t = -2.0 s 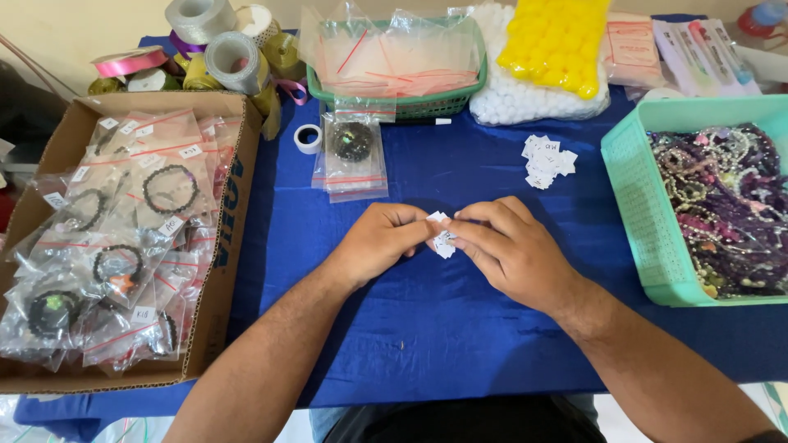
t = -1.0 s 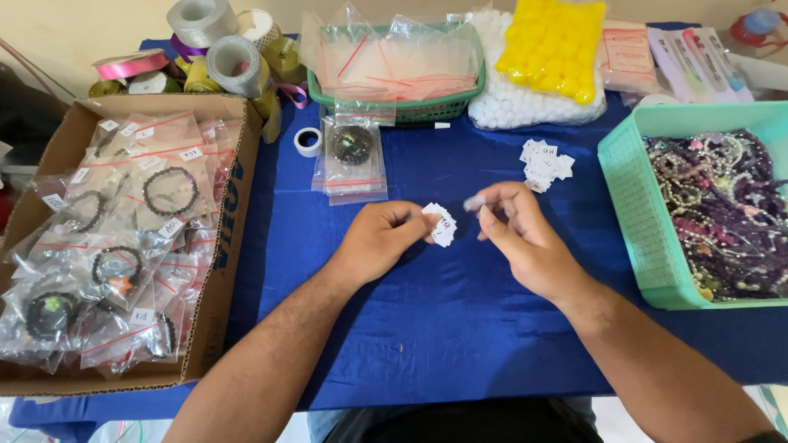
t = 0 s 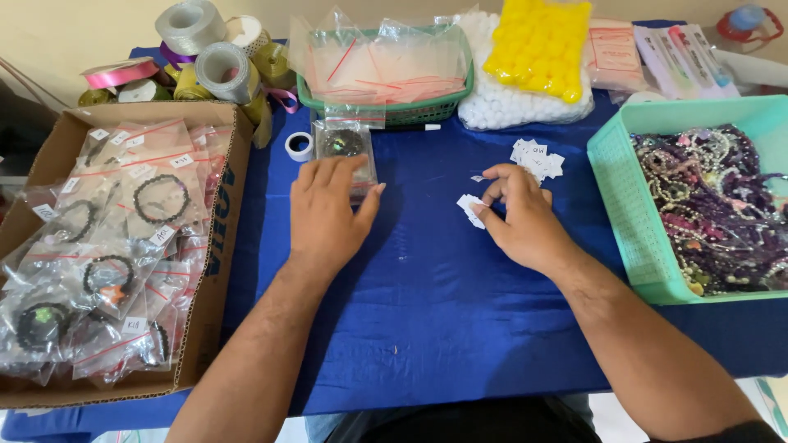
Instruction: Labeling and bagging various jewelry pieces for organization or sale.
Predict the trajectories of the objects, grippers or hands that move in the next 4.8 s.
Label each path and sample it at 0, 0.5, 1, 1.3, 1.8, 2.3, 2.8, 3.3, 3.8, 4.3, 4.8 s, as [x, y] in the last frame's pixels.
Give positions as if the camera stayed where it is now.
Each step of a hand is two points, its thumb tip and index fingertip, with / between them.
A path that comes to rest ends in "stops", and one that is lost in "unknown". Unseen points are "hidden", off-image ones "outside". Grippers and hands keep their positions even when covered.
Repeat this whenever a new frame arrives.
bagged black bracelet with green charm: [343, 148] [349, 157] [420, 240] [434, 247] [436, 254] [443, 256] [443, 254] [445, 259] [440, 253] [436, 264] [428, 253]
small white code sticker: [477, 178] [478, 187] [465, 226] [455, 231] [452, 234] [458, 228] [452, 229] [454, 231] [453, 227] [452, 231] [451, 233]
left hand: [380, 191]/[364, 161] [374, 182]/[360, 164] [393, 185]/[425, 212] [430, 225]/[438, 221] [431, 224]/[441, 227] [441, 246]/[450, 222] [442, 242]/[448, 236] [442, 240]/[449, 232] [439, 237]/[447, 231] [444, 242]/[448, 236] [440, 235]/[446, 236]
right hand: [475, 209]/[490, 177] [479, 202]/[489, 183] [473, 229]/[476, 223] [464, 227]/[460, 227] [464, 230]/[461, 229] [463, 233]/[470, 220] [470, 228]/[475, 210] [468, 225]/[465, 212] [468, 222]/[461, 227] [462, 224]/[458, 228] [462, 223]/[456, 229]

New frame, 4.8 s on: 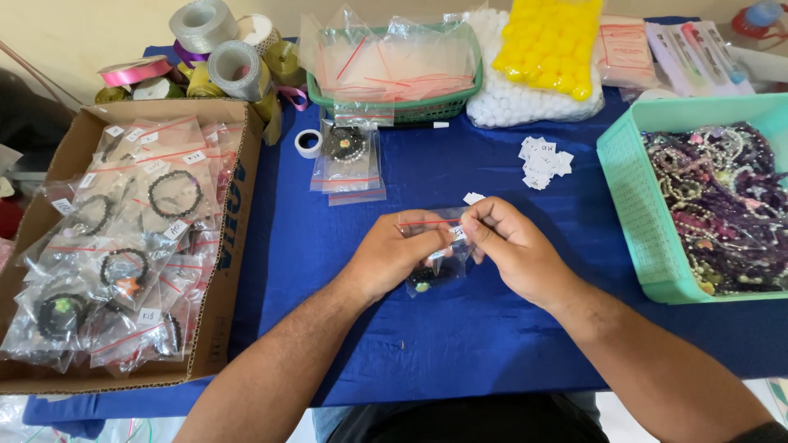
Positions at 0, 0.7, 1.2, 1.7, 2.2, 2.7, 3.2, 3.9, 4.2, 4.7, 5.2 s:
bunch of white labels: [473, 199] [473, 199] [473, 199] [473, 199] [475, 208] [470, 218] [466, 218] stops
bagged black bracelet with green charm: [435, 252] [174, 212] [180, 253] stops
left hand: [447, 234]/[454, 235] [174, 173]/[190, 183] [197, 188]/[92, 125] [456, 238]/[451, 207] [454, 231]/[452, 206] [456, 226]/[458, 196] [454, 223]/[458, 190] [452, 220]/[455, 189] [453, 220]/[455, 192] [448, 213]/[449, 190] [455, 219]/[453, 194]
right hand: [469, 222]/[463, 228] [499, 203]/[490, 209] [505, 196]/[499, 203] [492, 195]/[493, 185] [479, 221]/[483, 200] [478, 216]/[470, 206] [480, 215]/[476, 204] [477, 215]/[475, 212] [476, 217]/[474, 212] [466, 225]/[458, 212] [482, 202]/[484, 186]

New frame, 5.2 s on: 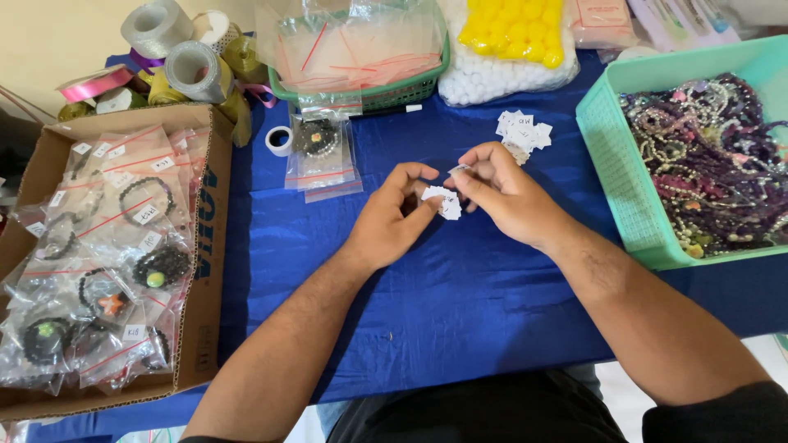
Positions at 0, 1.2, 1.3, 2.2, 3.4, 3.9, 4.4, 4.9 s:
bagged black bracelet with orange flower: [319, 145] [327, 138] [331, 138] [435, 210] [439, 201] [444, 234] stops
small white code sticker: [458, 170] [460, 162] [460, 174] [448, 205] [464, 180] [444, 203] stops
left hand: [437, 201]/[433, 176] [344, 158]/[337, 151] [341, 150]/[336, 139] [415, 187]/[425, 181] [418, 186]/[427, 185] [426, 191]/[445, 204] [435, 209]/[445, 201] [435, 209]/[442, 204]
right hand: [462, 181]/[464, 165] [462, 186]/[468, 162] [463, 184]/[470, 170] [462, 200]/[456, 200] [484, 180]/[481, 173] [460, 196]/[454, 196] [458, 197]/[453, 194] [454, 201]/[466, 165]

